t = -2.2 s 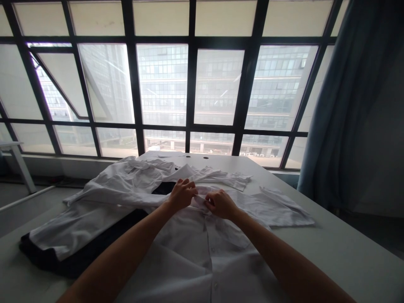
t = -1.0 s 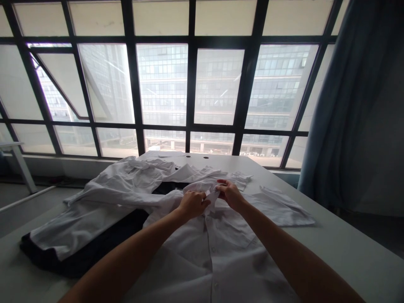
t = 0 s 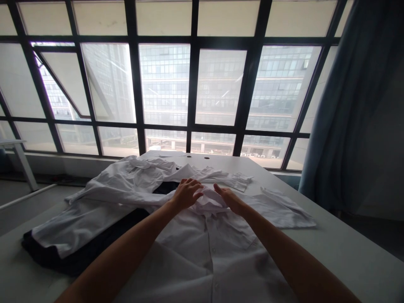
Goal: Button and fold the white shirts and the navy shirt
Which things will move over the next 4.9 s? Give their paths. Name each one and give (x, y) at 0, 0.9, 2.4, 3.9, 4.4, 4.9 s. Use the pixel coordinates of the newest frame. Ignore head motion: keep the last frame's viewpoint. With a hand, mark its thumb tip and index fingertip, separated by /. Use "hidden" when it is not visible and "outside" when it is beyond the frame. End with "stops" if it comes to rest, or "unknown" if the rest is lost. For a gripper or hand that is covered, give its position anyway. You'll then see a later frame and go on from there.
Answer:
white long-sleeved button-up shirt: (209, 254) (209, 250) (209, 232) (201, 235) (202, 232) (203, 243)
left hand: (202, 193)/(204, 188) (189, 182)/(186, 187) (175, 183)/(172, 184) (173, 200)/(173, 190) (178, 228)/(183, 214) (181, 227)/(180, 232)
right hand: (213, 185)/(211, 197) (220, 193)/(218, 197) (232, 188)/(232, 186) (273, 198)/(270, 195) (279, 201)/(284, 205) (235, 219)/(238, 207)

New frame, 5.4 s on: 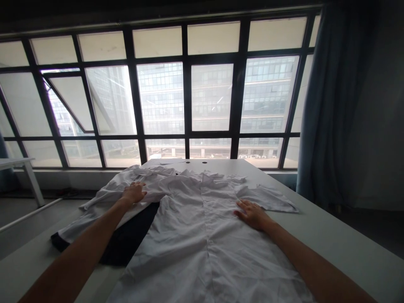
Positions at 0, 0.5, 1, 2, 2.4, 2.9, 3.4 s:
left hand: (146, 192)/(145, 187) (128, 184)/(126, 186) (176, 186)/(176, 187) (163, 204)/(168, 203) (159, 204)/(165, 206) (169, 195)/(174, 190) (165, 196)/(172, 194)
right hand: (235, 211)/(237, 203) (235, 211)/(238, 203) (235, 211)/(238, 204) (204, 223)/(199, 225) (221, 222)/(216, 224) (227, 233)/(222, 228) (251, 241)/(236, 231)

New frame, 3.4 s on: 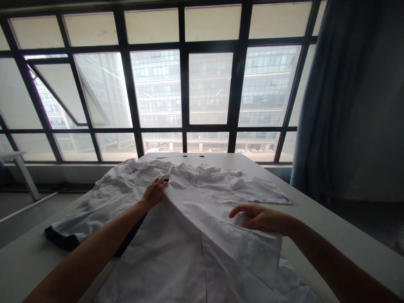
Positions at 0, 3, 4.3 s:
white long-sleeved button-up shirt: (201, 231) (197, 223) (198, 223)
left hand: (161, 189)/(168, 187) (171, 181)/(167, 183) (180, 194)/(179, 187)
right hand: (245, 232)/(230, 222) (239, 241)/(232, 233) (221, 258)/(209, 229)

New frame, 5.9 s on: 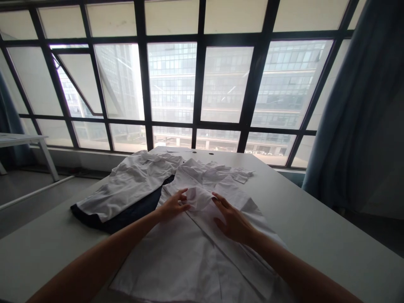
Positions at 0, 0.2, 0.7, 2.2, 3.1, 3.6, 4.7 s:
white long-sleeved button-up shirt: (202, 223) (203, 223) (203, 225) (208, 228) (212, 227) (210, 220) (209, 217)
left hand: (190, 205)/(188, 189) (189, 195)/(189, 191) (173, 208)/(177, 205) (172, 254)/(186, 247) (168, 258)/(174, 256) (201, 244)/(208, 225) (187, 176)/(185, 173)
right hand: (217, 218)/(209, 198) (217, 218)/(209, 201) (224, 223)/(215, 213) (256, 205)/(251, 206) (242, 196)/(242, 188) (227, 185)/(230, 181) (230, 181)/(234, 181)

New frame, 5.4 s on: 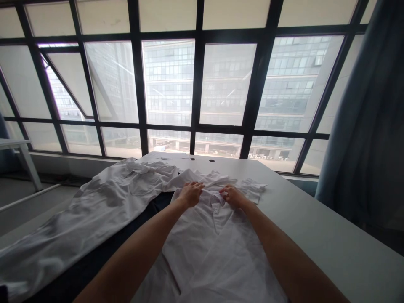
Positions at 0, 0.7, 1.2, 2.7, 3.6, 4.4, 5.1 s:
white long-sleeved button-up shirt: (211, 251) (209, 254) (210, 248) (204, 237) (208, 260) (220, 279) (243, 292)
left hand: (201, 191)/(206, 188) (203, 194)/(203, 194) (195, 182)/(194, 175) (182, 165)/(177, 167) (157, 243)/(154, 224) (140, 297)/(158, 281) outside
right hand: (224, 196)/(219, 193) (224, 196)/(222, 193) (228, 185)/(226, 176) (226, 170)/(226, 167) (260, 243)/(258, 228) (283, 267)/(280, 240) (293, 278)/(275, 255)

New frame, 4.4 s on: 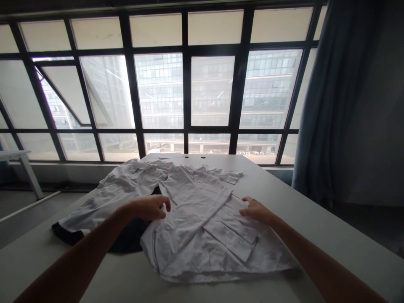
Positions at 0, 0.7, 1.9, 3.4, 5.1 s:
white long-sleeved button-up shirt: (203, 216) (214, 218) (200, 217) (200, 227) (206, 220)
left hand: (162, 215)/(169, 213) (207, 235)/(209, 229) (195, 288)/(209, 247) (191, 251)/(199, 228) (213, 180)/(210, 179)
right hand: (241, 212)/(243, 201) (240, 209)/(236, 204) (209, 232)/(203, 216) (207, 244)/(202, 222) (196, 263)/(202, 244)

